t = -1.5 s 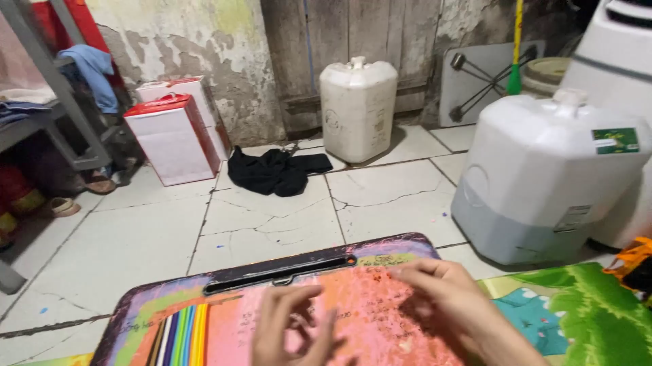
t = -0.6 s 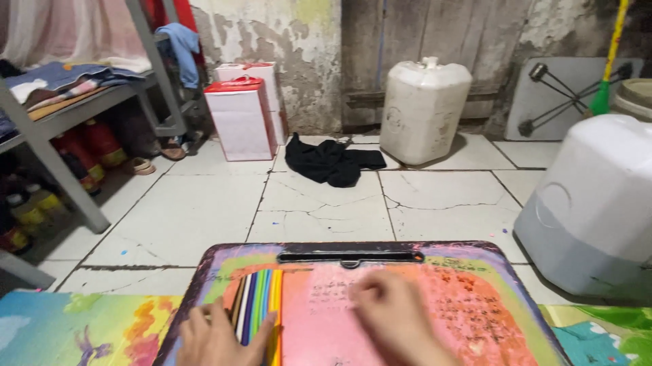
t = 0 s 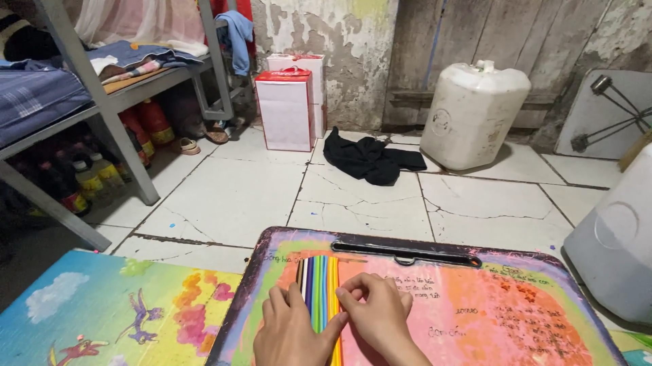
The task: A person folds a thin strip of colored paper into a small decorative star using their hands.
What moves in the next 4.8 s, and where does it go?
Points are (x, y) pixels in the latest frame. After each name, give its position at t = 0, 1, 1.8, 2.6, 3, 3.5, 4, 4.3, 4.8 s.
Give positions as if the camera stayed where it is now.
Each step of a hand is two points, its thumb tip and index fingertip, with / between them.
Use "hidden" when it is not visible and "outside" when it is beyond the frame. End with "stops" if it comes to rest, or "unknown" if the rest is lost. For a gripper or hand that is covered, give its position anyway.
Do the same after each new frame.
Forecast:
orange paper strip: hidden (340, 302) (329, 323) (346, 326) stops
left hand: (347, 309)/(294, 289) (349, 309)/(296, 292) (330, 277)/(308, 269) (335, 292)/(306, 269) (335, 293)/(309, 270) (334, 295)/(309, 269) (335, 295)/(310, 269) (333, 295)/(310, 268) (329, 299)/(306, 268)
right hand: (340, 290)/(341, 300) (355, 279)/(351, 289) (337, 292)/(344, 304) (338, 304)/(346, 302) (339, 303)/(345, 301) (338, 305)/(346, 303) (339, 304)/(344, 302) (338, 302)/(345, 301) (345, 304)/(346, 301)

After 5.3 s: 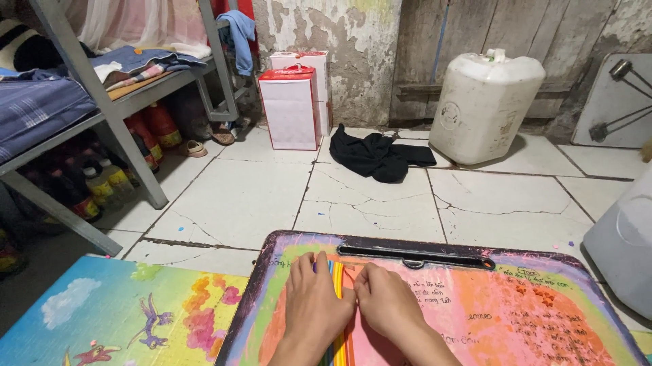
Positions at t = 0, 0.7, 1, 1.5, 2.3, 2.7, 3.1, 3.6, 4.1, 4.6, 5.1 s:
orange paper strip: (349, 320) (440, 287) (426, 235) (461, 268) (451, 281) (436, 271) (452, 273) (469, 277) (468, 277) (490, 306) (493, 291)
left hand: (345, 289)/(325, 260) (339, 272)/(335, 254) (368, 280)/(358, 261) (460, 310)/(464, 304) (460, 280)/(462, 294) (452, 281)/(451, 278) (468, 288)/(466, 290) (466, 294)/(468, 300) (472, 299)/(478, 292) (492, 309)/(488, 318) (487, 309)/(487, 316)
right hand: (363, 282)/(361, 292) (376, 262)/(381, 274) (418, 231)/(419, 236) (440, 213)/(440, 221) (455, 309)/(450, 316) (469, 293)/(458, 296) (478, 290)/(478, 283) (483, 290)/(480, 292) (496, 277)/(462, 290) (484, 290)/(485, 298) (489, 294)/(496, 305)

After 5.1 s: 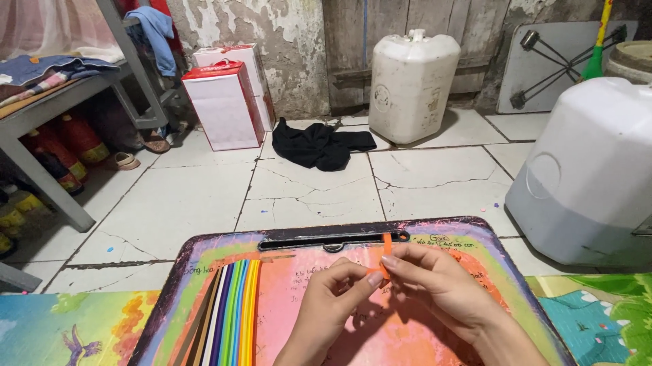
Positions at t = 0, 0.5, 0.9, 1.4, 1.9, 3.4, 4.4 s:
orange paper strip: (386, 259) (383, 259) (386, 253) (380, 251) (364, 261) (363, 256) (348, 257)
left hand: (380, 277)/(383, 283) (369, 267)/(373, 283) (376, 276)/(372, 251) (373, 278)/(373, 269) (366, 275)/(369, 275) (360, 266)/(364, 273) (361, 267)/(358, 279)
right hand: (383, 262)/(390, 272) (379, 269)/(382, 280) (383, 261)/(386, 275) (375, 269)/(379, 279) (369, 288)/(368, 272) (377, 267)/(371, 274) (369, 278)/(369, 294)

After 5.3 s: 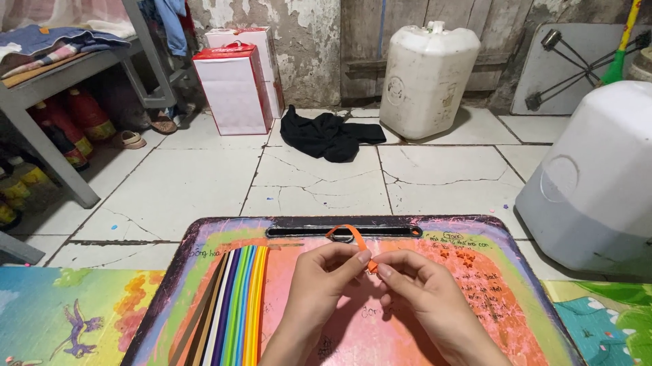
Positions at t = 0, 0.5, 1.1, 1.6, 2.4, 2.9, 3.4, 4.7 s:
orange paper strip: (362, 246) (366, 244) (365, 241) (367, 238) (365, 244) (366, 246) (389, 257) (373, 256)
left hand: (369, 254)/(369, 257) (371, 254)/(372, 255) (370, 251)/(372, 254) (373, 253)/(375, 256) (369, 252)/(370, 261) (371, 254)/(372, 264) (392, 271)/(388, 281) (374, 257)/(371, 270)
right hand: (381, 271)/(374, 264) (377, 265)/(372, 265) (378, 270)/(376, 265) (373, 272)/(373, 275) (376, 267)/(375, 258) (374, 268)/(372, 264) (384, 254)/(383, 264) (372, 278)/(374, 291)

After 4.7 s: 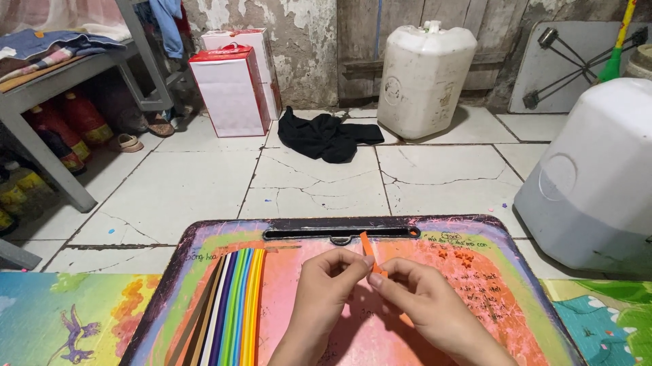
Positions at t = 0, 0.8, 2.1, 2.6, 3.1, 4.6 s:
right hand: (371, 279)/(373, 292) (383, 267)/(382, 258) (374, 274)/(371, 270) (374, 273)/(372, 264) (376, 269)/(373, 268) (389, 257)/(372, 260)

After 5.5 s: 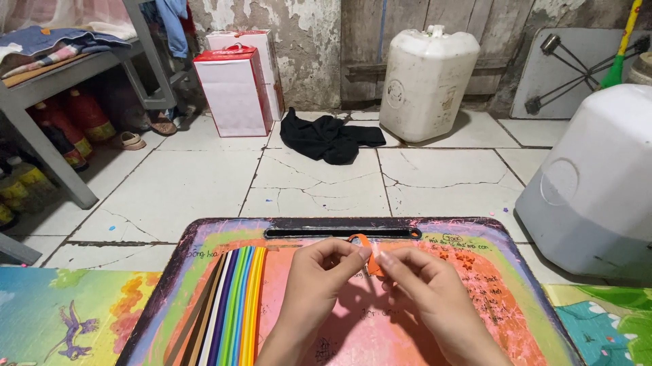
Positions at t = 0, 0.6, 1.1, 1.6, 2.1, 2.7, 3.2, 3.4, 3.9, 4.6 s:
orange paper strip: (371, 257) (374, 253) (378, 251) (370, 254) (371, 252) (372, 249) (371, 247) (371, 247) (372, 241) (414, 227)
left hand: (369, 249)/(366, 261) (376, 258)/(373, 270) (362, 256)/(375, 263) (371, 253)/(370, 263) (372, 258)/(369, 268) (372, 257)/(371, 262) (375, 258)/(377, 262) (379, 260)/(376, 263) (373, 255)/(374, 255) (414, 226)/(409, 237)
right hand: (381, 258)/(375, 270) (383, 261)/(376, 270) (386, 258)/(379, 267) (379, 264)/(371, 273) (380, 265)/(373, 269) (385, 261)/(380, 261) (384, 260)/(375, 260) (384, 258)/(376, 262) (384, 251)/(377, 251) (422, 220)/(423, 216)

